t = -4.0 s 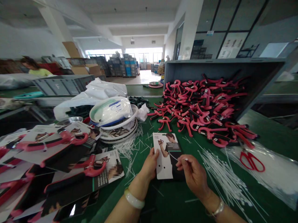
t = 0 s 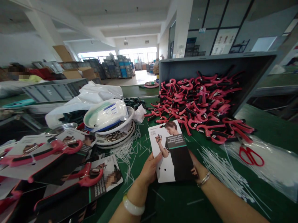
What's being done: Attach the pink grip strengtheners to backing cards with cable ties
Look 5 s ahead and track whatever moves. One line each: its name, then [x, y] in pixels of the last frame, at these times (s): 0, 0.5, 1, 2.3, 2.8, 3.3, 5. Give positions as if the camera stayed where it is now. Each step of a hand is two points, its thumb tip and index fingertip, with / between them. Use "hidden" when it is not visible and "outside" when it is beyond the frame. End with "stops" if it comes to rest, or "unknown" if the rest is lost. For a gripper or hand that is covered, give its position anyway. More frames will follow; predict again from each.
printed backing card: [171, 152] [168, 150] [150, 143] [140, 162] [167, 150] [170, 151] [171, 155]
white cable tie: hidden hidden [165, 150] [147, 150] [161, 149] [164, 150] [170, 153]
left hand: [163, 154]/[164, 147] [159, 151]/[161, 146] [147, 151]/[149, 149] [145, 154]/[145, 155] [156, 151]/[158, 149] [162, 152]/[163, 147] [163, 157]/[160, 150]

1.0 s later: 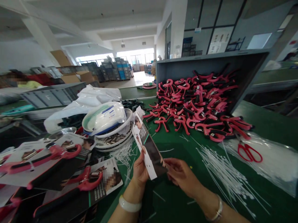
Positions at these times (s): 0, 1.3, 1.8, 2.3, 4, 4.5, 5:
printed backing card: [148, 144] [139, 163] [165, 150] [169, 151] [170, 155] [172, 153] [171, 153]
white cable tie: [163, 151] [145, 151] [159, 150] [162, 150] [169, 153] [170, 151] [171, 149]
left hand: [145, 152]/[147, 150] [143, 155]/[143, 156] [154, 152]/[156, 150] [160, 153]/[161, 147] [162, 158]/[159, 151] [166, 164]/[157, 149] [164, 161]/[160, 153]
right hand: [165, 159]/[163, 162] [148, 155]/[143, 157] unknown

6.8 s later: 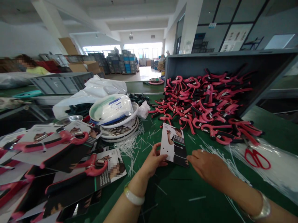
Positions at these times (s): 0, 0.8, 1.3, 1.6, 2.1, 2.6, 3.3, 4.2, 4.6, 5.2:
printed backing card: [174, 146] [176, 145] [179, 146] [179, 142] [176, 141] [174, 142] [170, 147] [176, 148] [177, 150] [175, 152]
white cable tie: [177, 146] [183, 145] [189, 147] [189, 144] [189, 144] [188, 144] [176, 147] [177, 151] stops
white cable tie: [181, 157] [175, 154] [168, 156] [179, 151] [183, 155] [183, 156] [174, 157] [161, 154] stops
pink grip strengthener: hidden hidden hidden hidden hidden hidden hidden hidden [227, 125] [177, 149]
left hand: [169, 155]/[163, 145] [172, 152]/[170, 152] [175, 156]/[172, 152] [176, 152]/[166, 138] [186, 152]/[186, 158] [184, 153]/[183, 160] [171, 159]/[171, 161] [168, 160]/[161, 143] [166, 161]/[165, 149] [167, 163]/[164, 146]
right hand: [194, 161]/[190, 162] [185, 155]/[178, 154] [183, 162]/[178, 152] [188, 157]/[183, 148] [189, 153]/[183, 148] [187, 153]/[182, 149] [181, 164]/[171, 155] unknown

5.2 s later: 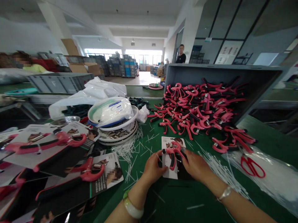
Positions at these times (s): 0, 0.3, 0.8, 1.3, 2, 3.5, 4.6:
white cable tie: [177, 157] [177, 156] [177, 155] [177, 153] [177, 153] [170, 149] hidden
white cable tie: [160, 159] [160, 160] hidden hidden hidden hidden [169, 163]
pink grip strengthener: [175, 155] [176, 162] [177, 158] [178, 159] [178, 160] [170, 156] [173, 156]
left hand: [165, 169]/[163, 151] [161, 164]/[160, 148] [177, 149]/[178, 149] [174, 151]/[178, 151] [175, 152]/[178, 153] [167, 156]/[168, 152] [165, 162]/[167, 162]
right hand: [183, 157]/[182, 154] [183, 168]/[181, 158] [178, 159]/[176, 160] [176, 153]/[176, 157] [177, 154]/[177, 159] [172, 152]/[169, 153] [173, 162]/[171, 164]

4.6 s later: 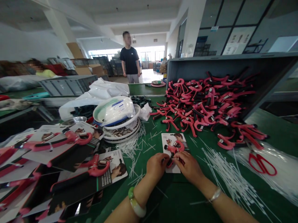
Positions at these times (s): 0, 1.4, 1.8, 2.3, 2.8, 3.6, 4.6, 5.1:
pink grip strengthener: [176, 152] [176, 152] [175, 152] [176, 152] [176, 152] [176, 153] [178, 159] [175, 159]
left hand: [167, 158]/[169, 159] [167, 158]/[170, 158] [167, 158]/[171, 158] [168, 158]/[172, 158] [173, 161]/[176, 161] [174, 167]/[175, 163] [170, 165]/[169, 163] [169, 164]/[168, 159]
right hand: [175, 158]/[174, 160] [174, 156]/[174, 157] [174, 157]/[173, 158] [172, 158]/[172, 161] [176, 159]/[176, 163] [177, 159]/[177, 164] [177, 172]/[177, 175] [250, 153]/[264, 159]

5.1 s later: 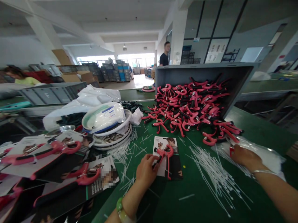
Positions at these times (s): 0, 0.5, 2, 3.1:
red-handled scissors: [232, 149] [222, 156] [184, 168] [172, 160]
left hand: [158, 164]/[158, 159] [165, 158]/[165, 161] [164, 160]/[165, 164] [157, 163]/[156, 162]
right hand: [225, 145]/[236, 149] [216, 156]/[216, 152] [177, 167]/[178, 168] [173, 171]/[171, 163]

